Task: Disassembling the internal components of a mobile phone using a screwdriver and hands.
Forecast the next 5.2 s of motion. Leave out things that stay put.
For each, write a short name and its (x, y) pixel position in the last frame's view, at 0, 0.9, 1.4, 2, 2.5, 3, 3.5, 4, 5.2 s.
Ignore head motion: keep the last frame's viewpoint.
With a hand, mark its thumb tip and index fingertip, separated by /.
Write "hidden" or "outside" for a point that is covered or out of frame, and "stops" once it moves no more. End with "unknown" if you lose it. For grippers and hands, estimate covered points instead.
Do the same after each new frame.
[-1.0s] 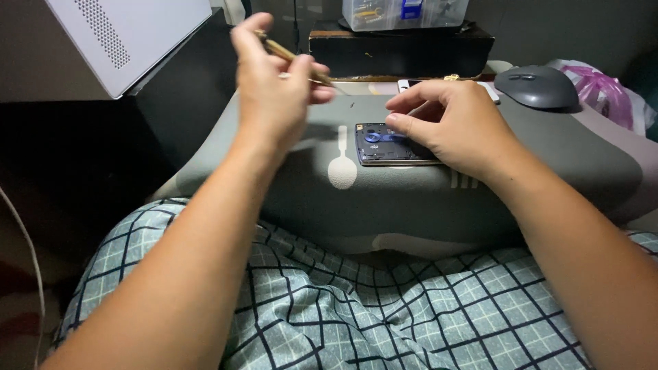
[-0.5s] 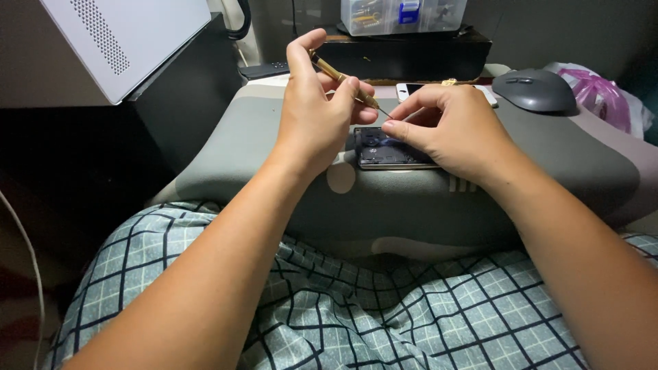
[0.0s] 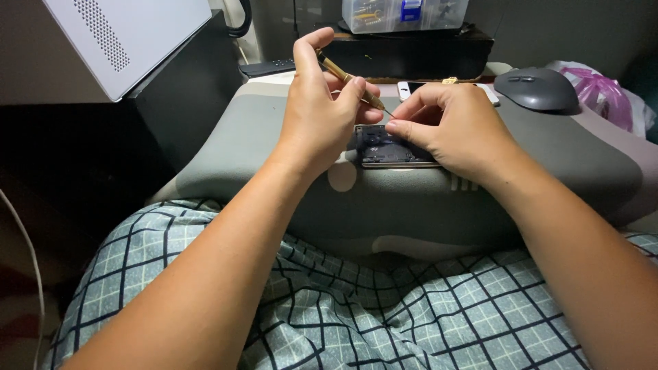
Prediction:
gold precision screwdriver: (351, 82) (330, 65) (336, 73) (354, 69) (356, 69) (358, 71) (360, 74) (285, 55) (235, 58)
left hand: (357, 80)/(337, 39) (340, 67)/(319, 11) (345, 77)/(330, 19) (353, 80)/(363, 11) (360, 70)/(371, 19) (358, 68)/(372, 17) (349, 73)/(375, 20) (295, 52)/(279, 37) (240, 61)/(221, 27)
right hand: (388, 128)/(393, 127) (381, 134)/(383, 121) (377, 138)/(372, 132) (377, 136)/(372, 134) (375, 137)/(365, 130) (375, 137)/(364, 132) (374, 137)/(365, 131) (376, 136)/(360, 132) (391, 125)/(381, 121)

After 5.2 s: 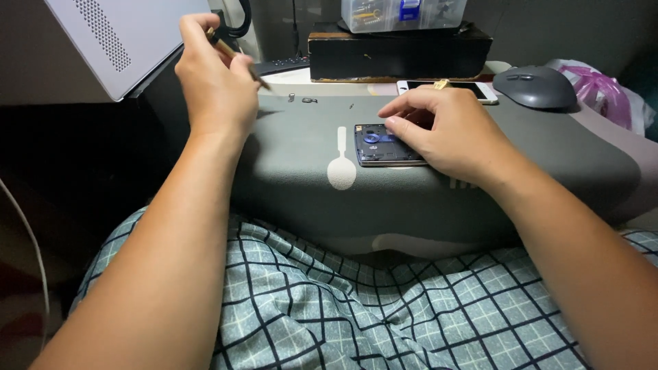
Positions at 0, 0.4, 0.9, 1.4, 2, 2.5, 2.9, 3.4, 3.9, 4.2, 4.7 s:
gold precision screwdriver: (235, 58) (339, 70) (353, 77) (355, 79) (339, 72) (349, 83) (354, 84) (365, 86) (370, 80) stops
opened black mobile phone: (401, 145) (401, 145) (401, 145) (401, 145) (403, 146) (407, 138) stops
left hand: (240, 61)/(221, 27) (331, 65)/(318, 27) (345, 76)/(336, 32) (346, 75)/(340, 33) (337, 61)/(319, 27) (353, 68)/(345, 23) (356, 70)/(351, 25) (369, 68)/(372, 24) (380, 59)/(384, 20) (391, 72)/(390, 18) (384, 76)/(390, 21)
right hand: (390, 123)/(380, 120) (386, 125)/(384, 119) (390, 121)/(394, 122) (390, 123)/(396, 123) (386, 163)/(377, 128) (385, 140)/(387, 124) stops

